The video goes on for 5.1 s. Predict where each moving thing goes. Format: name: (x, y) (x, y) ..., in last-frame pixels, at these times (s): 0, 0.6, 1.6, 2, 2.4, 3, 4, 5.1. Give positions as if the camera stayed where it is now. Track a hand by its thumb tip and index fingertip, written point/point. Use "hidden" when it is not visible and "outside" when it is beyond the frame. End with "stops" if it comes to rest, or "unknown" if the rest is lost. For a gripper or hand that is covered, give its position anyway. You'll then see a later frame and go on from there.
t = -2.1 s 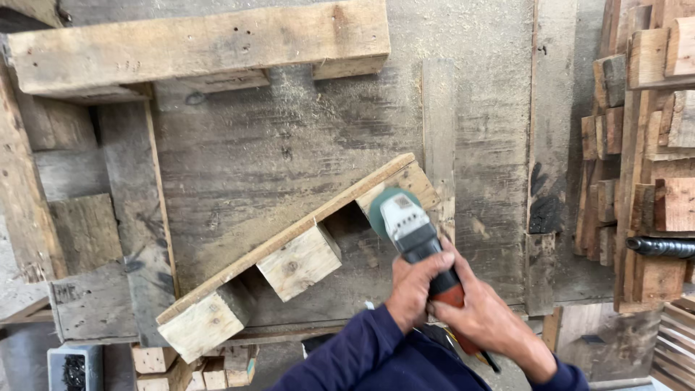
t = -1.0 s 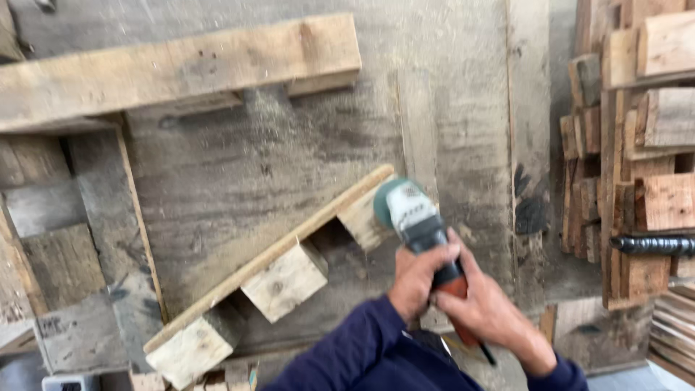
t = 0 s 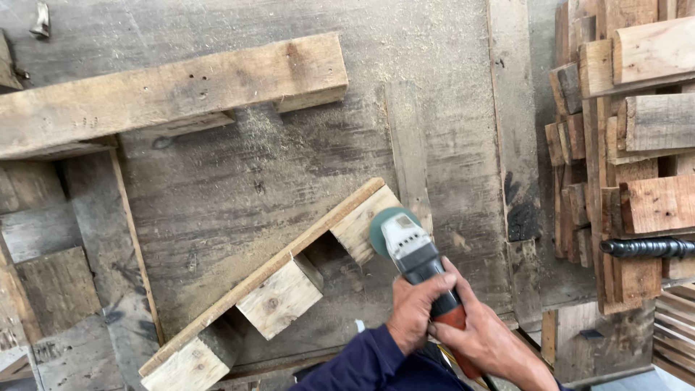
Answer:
orange and black angle grinder: (428, 278) (425, 295) (425, 307) (416, 303) (418, 321) (426, 331) (475, 287) (480, 270)
left hand: (450, 276)/(445, 268) (444, 294)/(441, 286) (442, 308)/(439, 297) (431, 299)/(430, 287) (432, 319)/(432, 308) (444, 335)/(440, 321) (496, 294)/(490, 279) (502, 272)/(496, 263)
right hand: (432, 325)/(446, 252) (429, 344)/(445, 268) (436, 358)/(445, 284) (429, 355)/(436, 276) (427, 376)/(431, 293) (435, 383)/(442, 304) (475, 332)/(500, 269) (483, 312)/(499, 248)

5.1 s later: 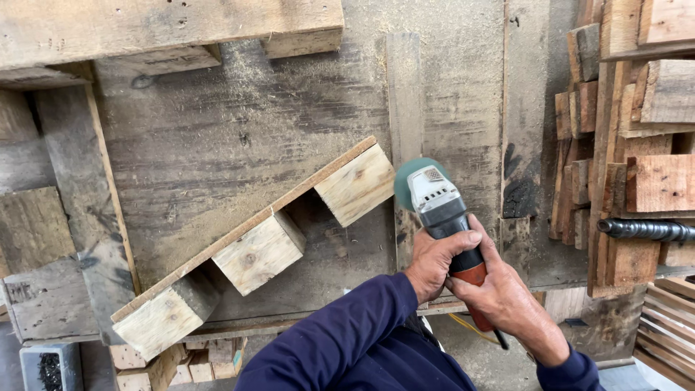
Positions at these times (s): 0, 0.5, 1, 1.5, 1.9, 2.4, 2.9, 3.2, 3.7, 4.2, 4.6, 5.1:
orange and black angle grinder: (452, 234) (435, 239) (432, 250) (419, 256) (429, 251) (404, 270) (398, 260) (410, 252) (415, 282) (420, 308) (428, 343) (362, 376)
left hand: (474, 236)/(470, 227) (454, 239)/(451, 228) (453, 247)/(449, 232) (438, 255)/(435, 248) (447, 250)/(442, 242) (423, 270)/(421, 260) (414, 264)/(414, 259) (427, 257)/(425, 252) (436, 289)/(434, 276) (441, 321)/(439, 306) outside/(428, 324) outside
right hand: (450, 278)/(477, 213) (434, 286)/(458, 219) (433, 298)/(453, 222) (419, 303)/(444, 232) (426, 296)/(452, 232) (400, 318)/(424, 244) (404, 313)/(424, 244) (410, 302)/(437, 239) (409, 332)/(442, 264) (407, 354)/(442, 294) (407, 347)/(426, 318) (368, 376)/(351, 349)

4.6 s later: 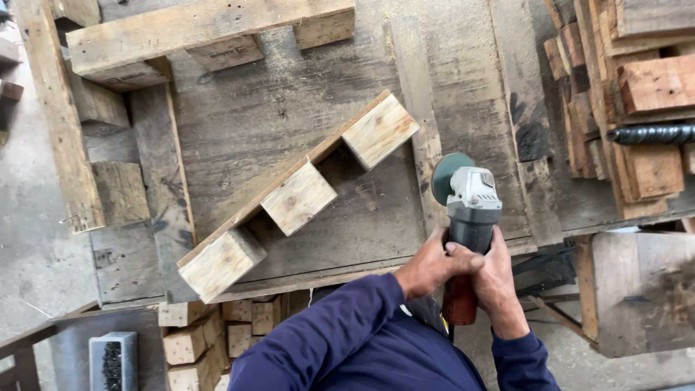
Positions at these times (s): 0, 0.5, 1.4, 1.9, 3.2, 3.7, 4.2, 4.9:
orange and black angle grinder: (470, 237) (412, 260) (450, 335) (429, 324) (413, 312) (409, 323) (424, 329) (423, 337)
wooden pallet runner with three blocks: (295, 194) (295, 194) (295, 194) (303, 190) (333, 183) (331, 187) (303, 195) (307, 140)
left hand: (480, 261)/(469, 225) (362, 338)/(370, 303) outside (359, 248)/(327, 197) (356, 234)/(367, 217) (345, 207)/(368, 165) (321, 248)/(361, 188) (340, 252)/(387, 243)
right hand: (452, 246)/(467, 226) (417, 263)/(400, 253) (443, 348)/(439, 313) (422, 331)/(419, 310) (409, 318)/(417, 295) (409, 326)/(412, 304) (423, 329)/(421, 309) (420, 339)/(413, 322)

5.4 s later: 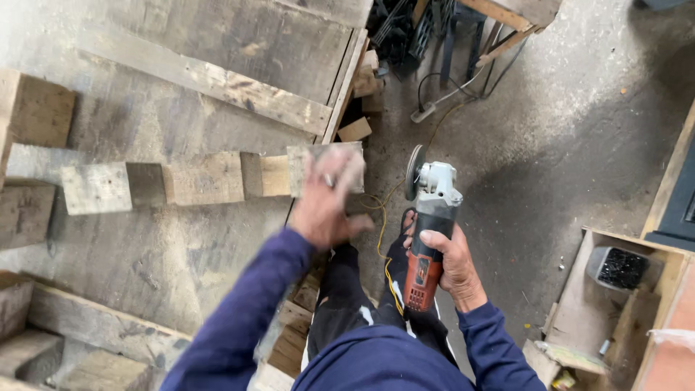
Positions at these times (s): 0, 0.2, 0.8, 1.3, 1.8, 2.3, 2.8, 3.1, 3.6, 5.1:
orange and black angle grinder: (431, 230) (432, 219) (437, 216) (405, 239) (405, 236) (401, 226) (402, 240) (402, 230) (397, 219) (397, 230)
left hand: (366, 226)/(357, 162) (411, 306)/(430, 265) (411, 299)/(426, 269) (336, 139)/(327, 151) (331, 138)/(322, 153) (336, 146)/(326, 155) (337, 142)/(330, 152) (338, 145)/(329, 151) (338, 149)/(330, 154) (334, 154)/(325, 160)
right hand: (427, 236)/(418, 220) (429, 217)/(417, 215) (431, 213)/(421, 213) (400, 244)/(393, 231) (399, 241)/(392, 224) (393, 227)/(391, 220) (396, 246)/(391, 231) (396, 235)/(388, 225) (389, 217)/(386, 214) (390, 233)/(387, 221)

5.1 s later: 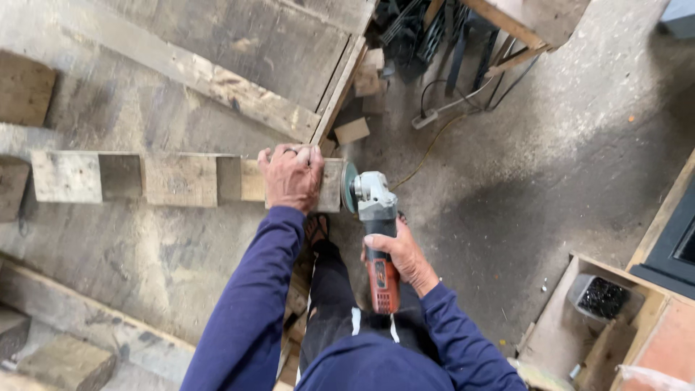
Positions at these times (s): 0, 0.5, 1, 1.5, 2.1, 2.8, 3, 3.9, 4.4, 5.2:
orange and black angle grinder: (379, 236) (383, 226) (380, 248) (384, 236) (384, 228) (381, 255) (380, 250) (380, 237) (378, 228) (376, 261)
right hand: (369, 239)/(372, 226) (374, 226)/(375, 217) (374, 247)/(370, 243) (377, 236)/(372, 227) (378, 226)/(374, 227) (373, 259)/(372, 249) (372, 252)/(369, 245) (371, 237)/(373, 230) (370, 227)/(371, 224) (367, 266)/(361, 256)

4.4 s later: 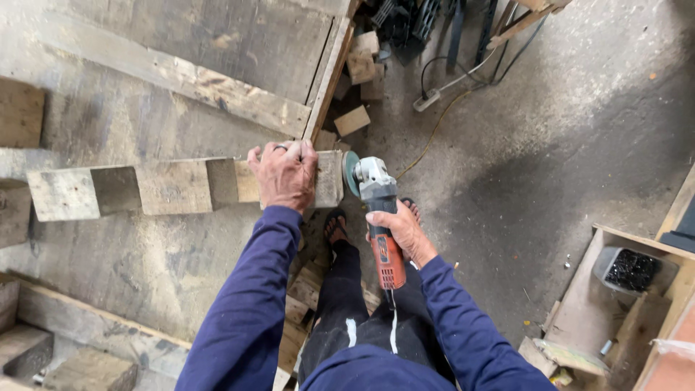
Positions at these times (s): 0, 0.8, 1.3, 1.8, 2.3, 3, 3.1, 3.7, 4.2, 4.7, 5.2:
orange and black angle grinder: (381, 215) (380, 248) (384, 232) (385, 231) (381, 225) (378, 244) (383, 242) (379, 238) (376, 230) (379, 233) (381, 222)
right hand: (372, 215)/(374, 212) (369, 254)/(365, 244) (372, 234)/(376, 228) (374, 237)/(374, 217) (369, 231)/(371, 215) (369, 245)/(370, 238) (372, 241)/(376, 234) (370, 241)/(372, 230) (367, 232)/(369, 225) (369, 236)/(372, 226) (372, 226)/(374, 215)

